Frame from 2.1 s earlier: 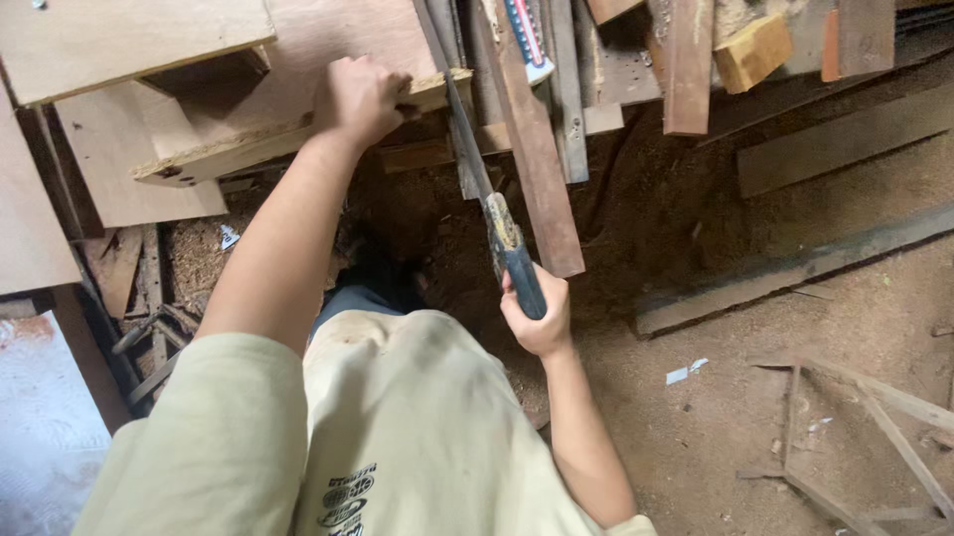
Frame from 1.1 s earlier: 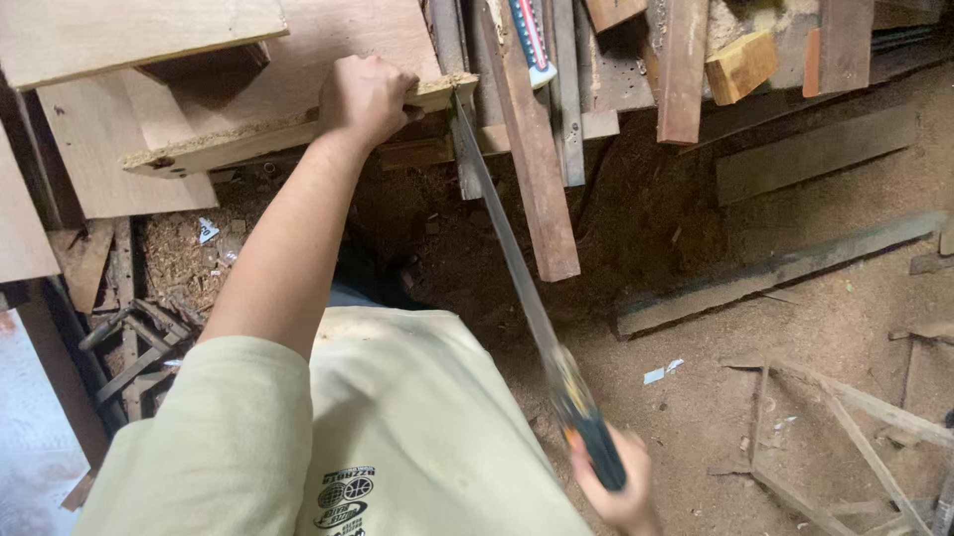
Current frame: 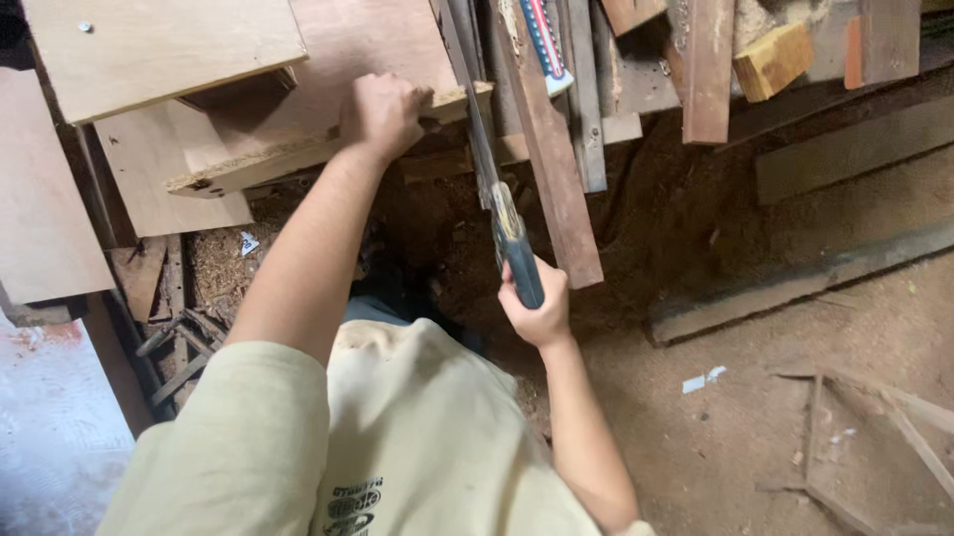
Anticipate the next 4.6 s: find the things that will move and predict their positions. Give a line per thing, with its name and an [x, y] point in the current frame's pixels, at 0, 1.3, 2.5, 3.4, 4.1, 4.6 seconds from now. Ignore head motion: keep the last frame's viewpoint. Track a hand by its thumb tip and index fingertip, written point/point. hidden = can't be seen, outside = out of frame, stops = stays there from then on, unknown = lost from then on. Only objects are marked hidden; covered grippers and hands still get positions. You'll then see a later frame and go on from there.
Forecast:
hand saw with black and orange handle: [489, 167] [500, 219] [542, 309] [536, 294] [543, 339] [531, 276]
left hand: [401, 110]/[387, 115] [415, 89]/[400, 99] [409, 79]/[415, 102] [411, 81]/[416, 101] [399, 91]/[402, 110] [416, 96]/[403, 89]
right hand: [501, 281]/[502, 278] [532, 336]/[530, 343] [569, 426]/[572, 421] [562, 406]/[559, 405] [582, 465]/[585, 464] [546, 396]/[546, 395]

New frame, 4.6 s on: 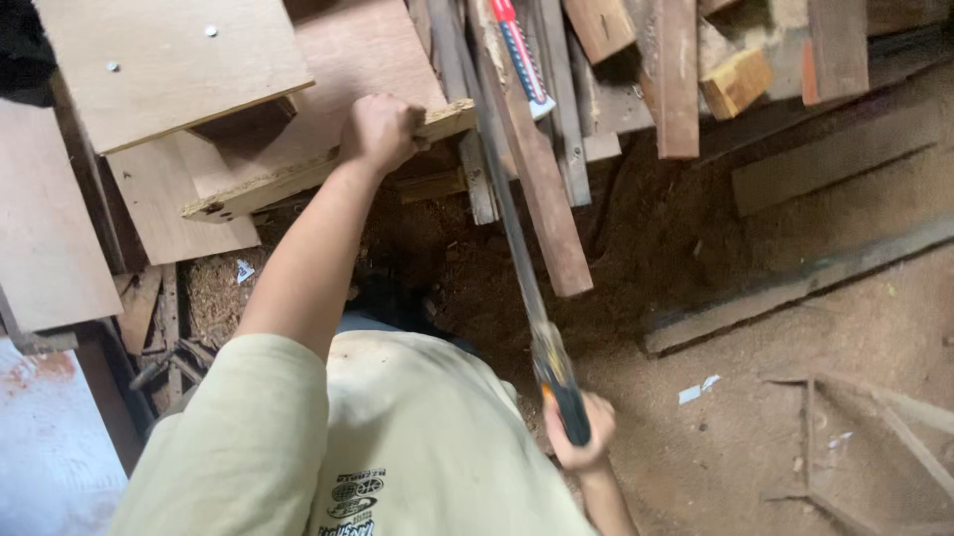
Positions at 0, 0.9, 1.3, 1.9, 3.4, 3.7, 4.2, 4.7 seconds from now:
hand saw with black and orange handle: [532, 295] [522, 306] [487, 224] [476, 169] [493, 248] [514, 294] [515, 315] [479, 209]
left hand: [419, 130]/[406, 125] [391, 124]/[399, 130] [407, 138]/[400, 118] [411, 137]/[399, 119] [398, 145]/[395, 116] [393, 125]/[381, 130] [380, 121]/[399, 127] [394, 114]/[406, 127]
right hand: [552, 412]/[552, 411] [554, 416]/[554, 419] [518, 336]/[520, 331] [497, 288]/[499, 284] [518, 351]/[517, 361] [542, 407]/[542, 413] [539, 422]/[536, 417] [492, 313]/[492, 313]

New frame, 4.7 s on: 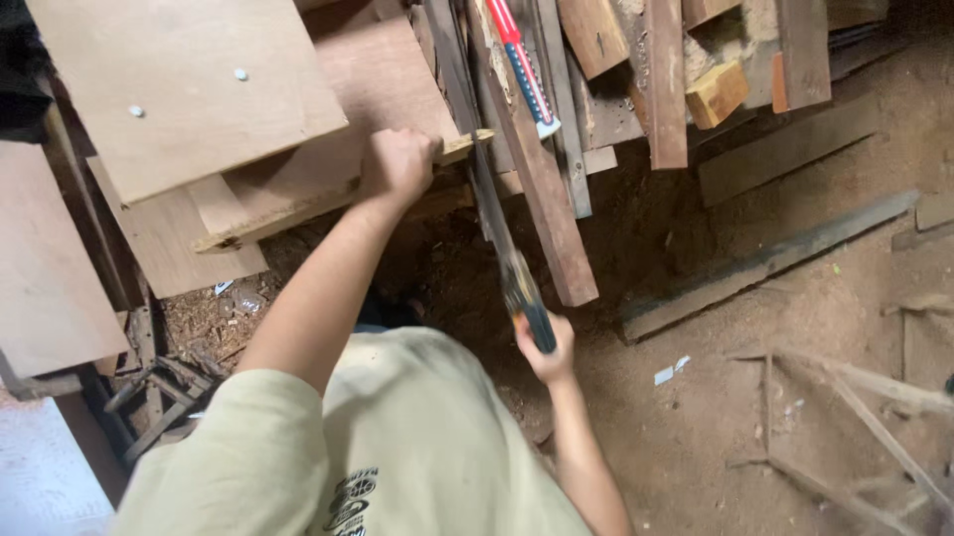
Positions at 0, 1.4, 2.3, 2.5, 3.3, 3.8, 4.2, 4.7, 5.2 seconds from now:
hand saw with black and orange handle: [501, 232] [502, 193] [541, 313] [514, 250] [492, 183] [517, 250] [539, 286] [497, 210] [494, 204]
left hand: [415, 145]/[426, 157] [433, 166]/[424, 142] [425, 138]/[427, 155] [411, 137]/[420, 152] [428, 151]/[422, 146] [402, 134]/[402, 156] [411, 143]/[416, 153] [418, 157]/[428, 148] [415, 166]/[411, 148]
right hand: [520, 331]/[521, 332] [533, 307]/[534, 310] [580, 413]/[579, 415] [543, 334]/[541, 335] [515, 292]/[514, 290] [553, 341]/[550, 345] [577, 380]/[575, 382] [532, 317]/[533, 316] [528, 308]/[527, 308]

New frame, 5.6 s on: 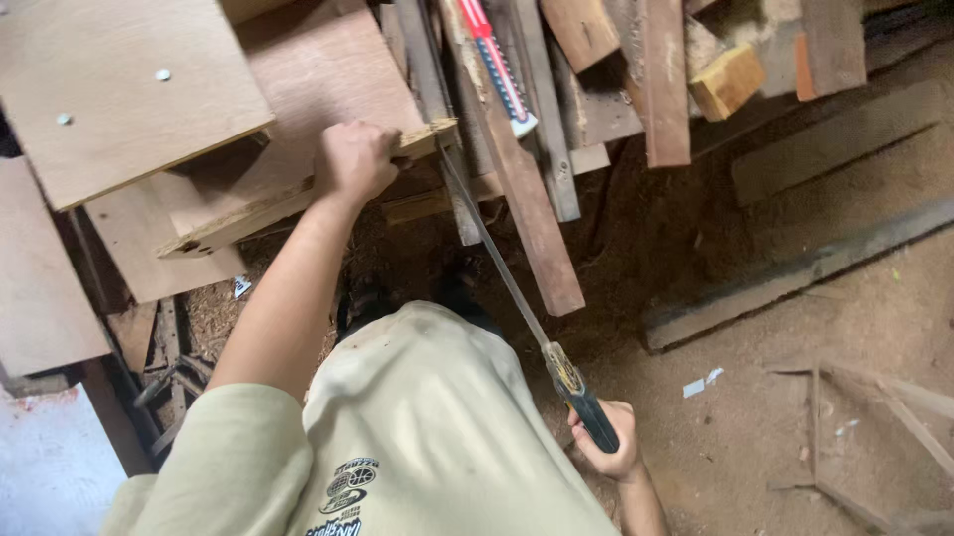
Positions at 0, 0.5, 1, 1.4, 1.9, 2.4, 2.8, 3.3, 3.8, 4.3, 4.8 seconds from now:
hand saw with black and orange handle: [531, 316] [505, 260] [462, 197] [527, 311] [525, 305] [481, 219] [499, 263] [537, 311] [535, 295] [498, 251] [478, 206]
left hand: [390, 145]/[379, 156] [380, 139]/[377, 147] [394, 148]/[383, 140] [378, 134]/[380, 146] [389, 150]/[393, 143] [385, 125]/[394, 124] [391, 142]/[384, 143] [392, 157]/[393, 131] [403, 150]/[395, 130] [406, 149]/[376, 149] [399, 127]/[405, 155]
right hand: [576, 418]/[573, 417] [544, 369]/[540, 368] [492, 307]/[492, 303] [565, 415]/[561, 411] [561, 407]/[558, 407] [521, 317]/[519, 317] [537, 359]/[533, 361] [587, 415]/[585, 419] [582, 392]/[578, 393] [534, 356]/[533, 358] [504, 315]/[504, 316]

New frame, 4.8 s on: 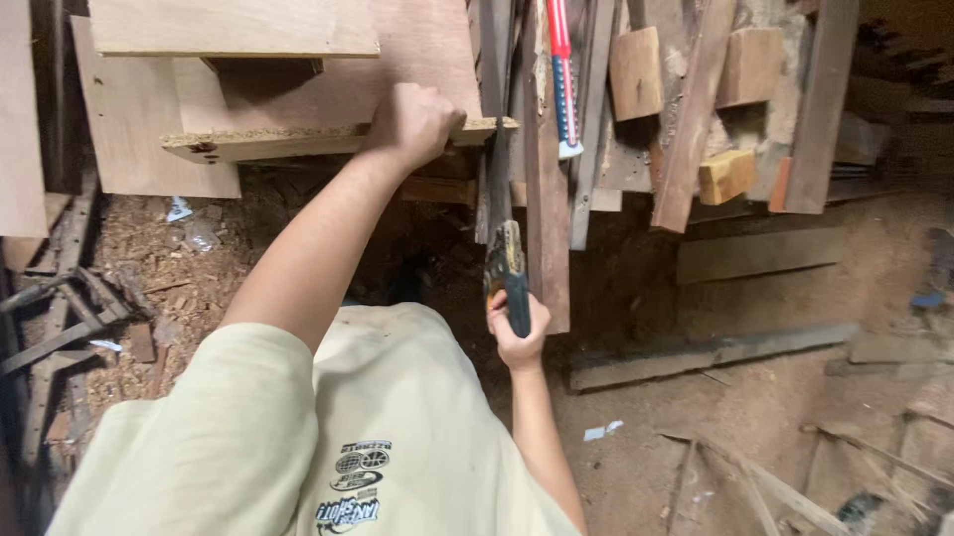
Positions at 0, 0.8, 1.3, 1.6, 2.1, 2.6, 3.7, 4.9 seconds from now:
hand saw with black and orange handle: [501, 203] [507, 281] [497, 212] [510, 315] [517, 341] [499, 290] [497, 229] [510, 307]
left hand: [450, 101]/[445, 130] [443, 114]/[444, 127] [431, 120]/[446, 121] [435, 145]/[445, 126] [429, 157]/[419, 134] [424, 150]/[433, 140] [424, 130]/[430, 134] [442, 117]/[433, 128]
right hand: [495, 314]/[495, 315] [511, 391]/[513, 385] [499, 323]/[497, 319] [519, 412]/[520, 407] [533, 452]/[531, 451] [513, 397]/[512, 396] [504, 333]/[502, 331] [524, 407]/[519, 415]

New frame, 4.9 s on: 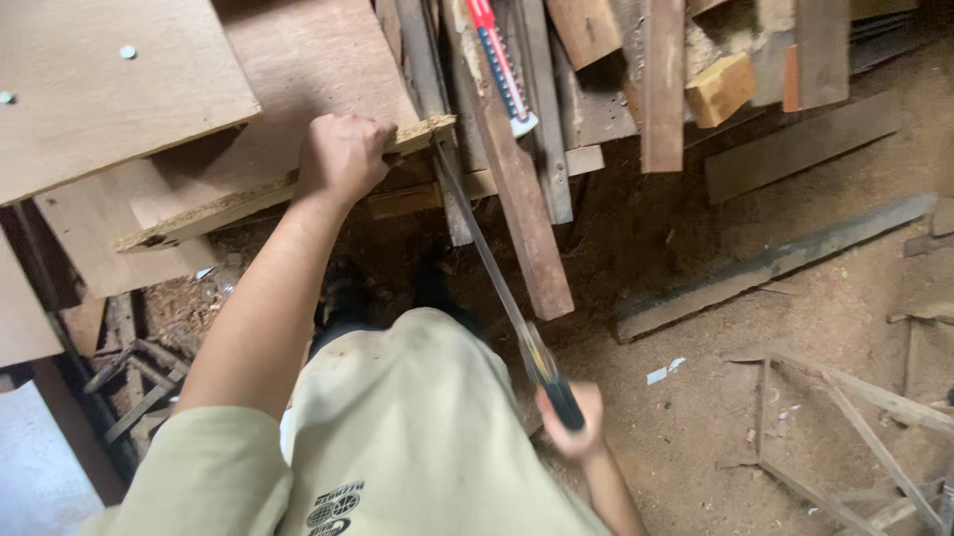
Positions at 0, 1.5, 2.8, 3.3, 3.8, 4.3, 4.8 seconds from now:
hand saw with black and orange handle: [508, 301] [487, 258] [449, 180] [450, 179] [447, 198] [440, 197] [454, 247]
left hand: [388, 126]/[382, 139] [369, 124]/[374, 138] [386, 141]/[362, 115] [384, 150]/[353, 120] [372, 143]/[365, 126] [375, 153]/[354, 139] [360, 122]/[358, 141]
right hand: [542, 400]/[538, 408] [517, 353]/[517, 355] [475, 302]/[476, 289] [470, 305]/[471, 288] [464, 320]/[468, 304] [458, 318]/[466, 309] [469, 349]/[477, 337]

